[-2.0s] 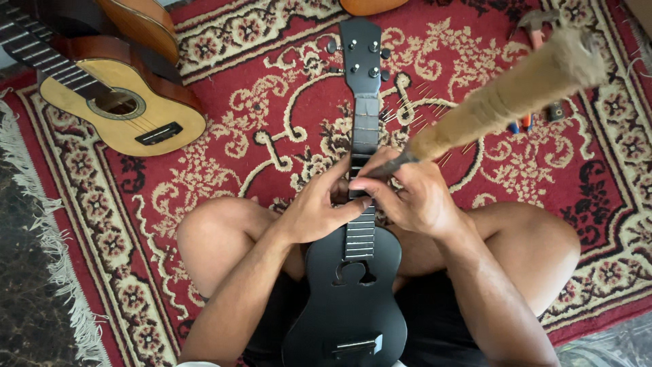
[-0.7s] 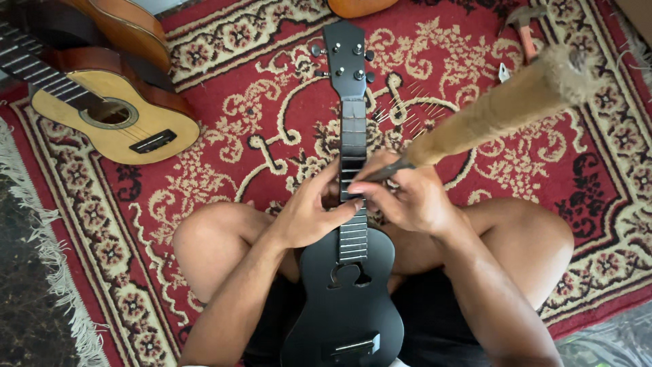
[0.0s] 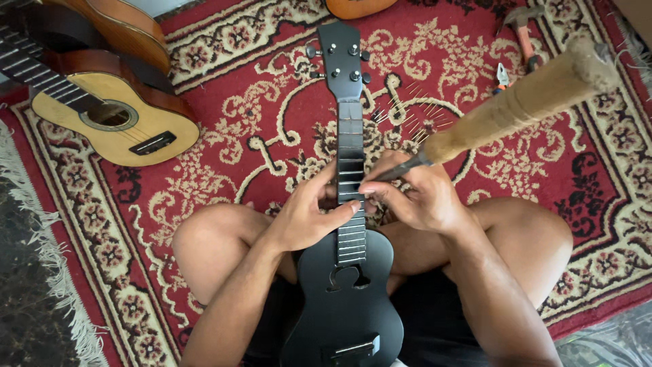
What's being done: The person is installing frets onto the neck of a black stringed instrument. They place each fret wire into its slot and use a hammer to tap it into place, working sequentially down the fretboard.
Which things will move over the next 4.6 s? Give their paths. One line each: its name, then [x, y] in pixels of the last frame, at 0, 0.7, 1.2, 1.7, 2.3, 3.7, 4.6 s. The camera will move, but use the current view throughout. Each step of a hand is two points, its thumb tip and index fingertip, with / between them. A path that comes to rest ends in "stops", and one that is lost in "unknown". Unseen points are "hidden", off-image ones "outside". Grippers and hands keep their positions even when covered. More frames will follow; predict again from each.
wooden-handled chisel: [464, 134] [466, 138] [450, 134] [455, 134] [453, 130] [461, 132] [544, 159]
left hand: [363, 205]/[363, 150] [365, 206]/[364, 150] [366, 206]/[368, 156] [364, 207]/[366, 155] [364, 204]/[367, 150] [367, 207]/[366, 152] [340, 197]/[350, 158]
right hand: [361, 187]/[358, 181] [360, 191]/[358, 184] [355, 191]/[353, 187] [354, 189]/[352, 186] [356, 187]/[354, 180] [369, 189]/[368, 182] [408, 165]/[415, 158]

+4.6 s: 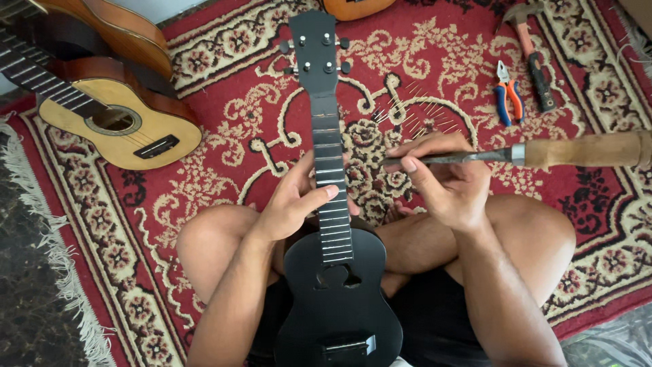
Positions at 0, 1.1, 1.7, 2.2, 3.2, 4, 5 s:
wooden-handled chisel: [535, 154] [481, 143] [468, 150] [425, 140] [443, 144] [449, 147] [461, 299]
left hand: [337, 197]/[346, 158] [345, 210]/[349, 160] [350, 211]/[352, 159] [354, 207]/[354, 158] [356, 210]/[355, 162] [353, 214]/[351, 163] [314, 152]/[317, 137]
right hand: [402, 163]/[408, 156] [378, 169]/[371, 171] [363, 180]/[360, 175] [339, 188]/[341, 183] [344, 190]/[342, 184] [356, 192]/[355, 185] [385, 226]/[376, 203]

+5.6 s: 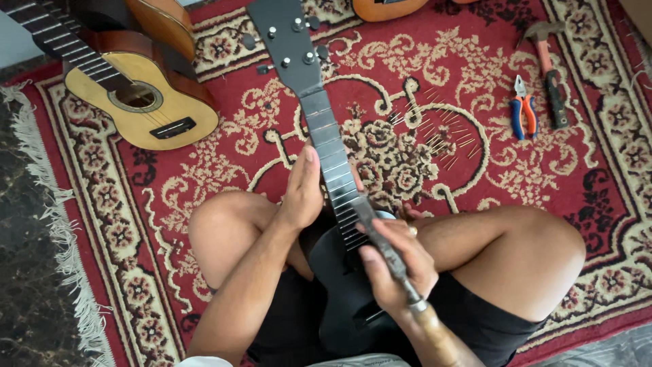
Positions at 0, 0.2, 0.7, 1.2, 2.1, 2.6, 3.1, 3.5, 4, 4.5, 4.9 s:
wooden-handled chisel: [421, 310] [402, 311] [393, 307] [401, 302] [415, 297] [406, 302] [403, 305] [401, 305] [406, 307] [394, 309] [397, 308]
left hand: [315, 147]/[356, 173] [312, 148]/[352, 170] [309, 152]/[344, 165] [303, 151]/[324, 126] [306, 147]/[324, 126] [305, 150]/[324, 125] [301, 156]/[321, 137] [301, 157]/[319, 139] [305, 150]/[328, 139] [306, 151]/[338, 138] [307, 150]/[332, 138]
right hand: [374, 243]/[379, 219] [351, 246]/[358, 226] [345, 243]/[352, 222] [347, 233]/[348, 219] [361, 228]/[361, 217] [355, 231]/[356, 221] [352, 236]/[353, 223] [351, 237]/[352, 224] [349, 246]/[348, 231] [341, 244]/[346, 229] [349, 236]/[348, 225]

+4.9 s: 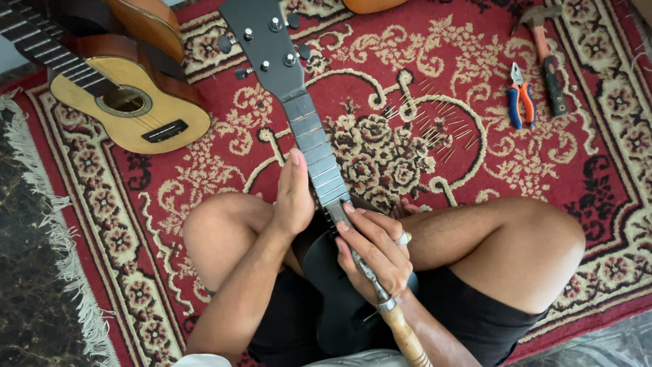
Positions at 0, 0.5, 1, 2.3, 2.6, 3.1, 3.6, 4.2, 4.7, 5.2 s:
wooden-handled chisel: [389, 309] [401, 301] [396, 301] [405, 301] [389, 307] [382, 311] [398, 293] [386, 307] [407, 299] [394, 307]
left hand: [295, 151]/[322, 137] [290, 151]/[321, 132] [289, 151]/[300, 141] [295, 149]/[309, 133] [296, 153]/[308, 136] [292, 150]/[311, 137] [291, 157]/[305, 138] [294, 153]/[309, 136] [297, 153]/[313, 127] [292, 155]/[309, 133]
right hand: [339, 237]/[338, 227] [349, 231]/[350, 217] [350, 230]/[353, 216] [356, 231]/[358, 215] [332, 242]/[336, 228] [334, 237]/[333, 227] [360, 221]/[361, 207] [330, 241]/[331, 226] [355, 225]/[356, 213] [335, 243]/[337, 228]

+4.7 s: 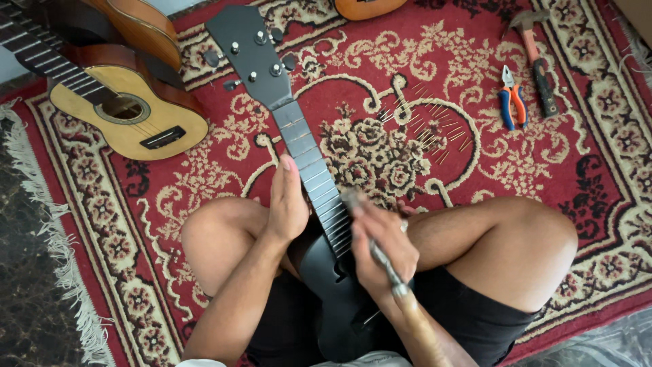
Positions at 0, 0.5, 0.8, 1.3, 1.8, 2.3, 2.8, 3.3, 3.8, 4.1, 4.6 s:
black ukulele: [337, 230] [333, 226] [335, 226] [336, 230] [332, 228] [331, 227] [333, 226] [338, 228] [345, 220] [351, 220] [356, 222]
wooden-handled chisel: [402, 296] [389, 304] [384, 305] [403, 299] [398, 300] [379, 309] [386, 310] [427, 287] [474, 257] [530, 161] [420, 90]
left hand: [293, 155]/[308, 129] [288, 157]/[305, 136] [289, 155]/[302, 137] [292, 158]/[307, 133] [291, 153]/[306, 135] [284, 157]/[316, 142] [288, 160]/[313, 139] [291, 153]/[310, 131] [350, 189]/[339, 133] [365, 202]/[349, 145] [363, 199]/[370, 155]
right hand: [351, 225]/[351, 212] [331, 242]/[333, 228] [328, 241]/[327, 226] [349, 232]/[347, 220] [345, 237]/[344, 222] [326, 241]/[324, 229] [337, 238]/[338, 228] [394, 217]/[393, 201] [416, 183]/[434, 162] [425, 152]/[424, 145] [353, 174]/[352, 155]

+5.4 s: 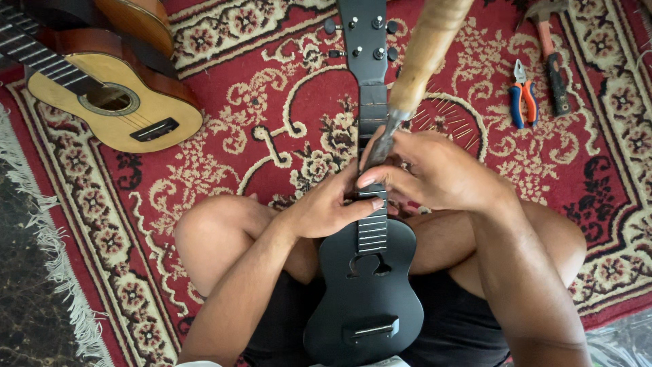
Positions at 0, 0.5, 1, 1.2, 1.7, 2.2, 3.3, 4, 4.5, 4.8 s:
wooden-handled chisel: [405, 98] [415, 100] [407, 110] [428, 112] [410, 110] [418, 114] [461, 110] [435, 124] [454, 121] [460, 116]
left hand: [379, 206]/[388, 161] [380, 202]/[392, 147] [380, 212]/[387, 177] [381, 218]/[387, 186] [381, 213]/[382, 183] [375, 215]/[378, 186] [381, 223]/[390, 182] [379, 218]/[373, 189] [382, 224]/[377, 194] [378, 219]/[386, 182]
right hand: [364, 182]/[366, 165] [362, 189]/[360, 169] [367, 194]/[370, 190] [381, 195]/[380, 187] [363, 188]/[363, 186] [366, 193]/[366, 189] [381, 199]/[379, 190] [355, 195]/[355, 188] [365, 198]/[365, 194] [373, 196]/[371, 192]

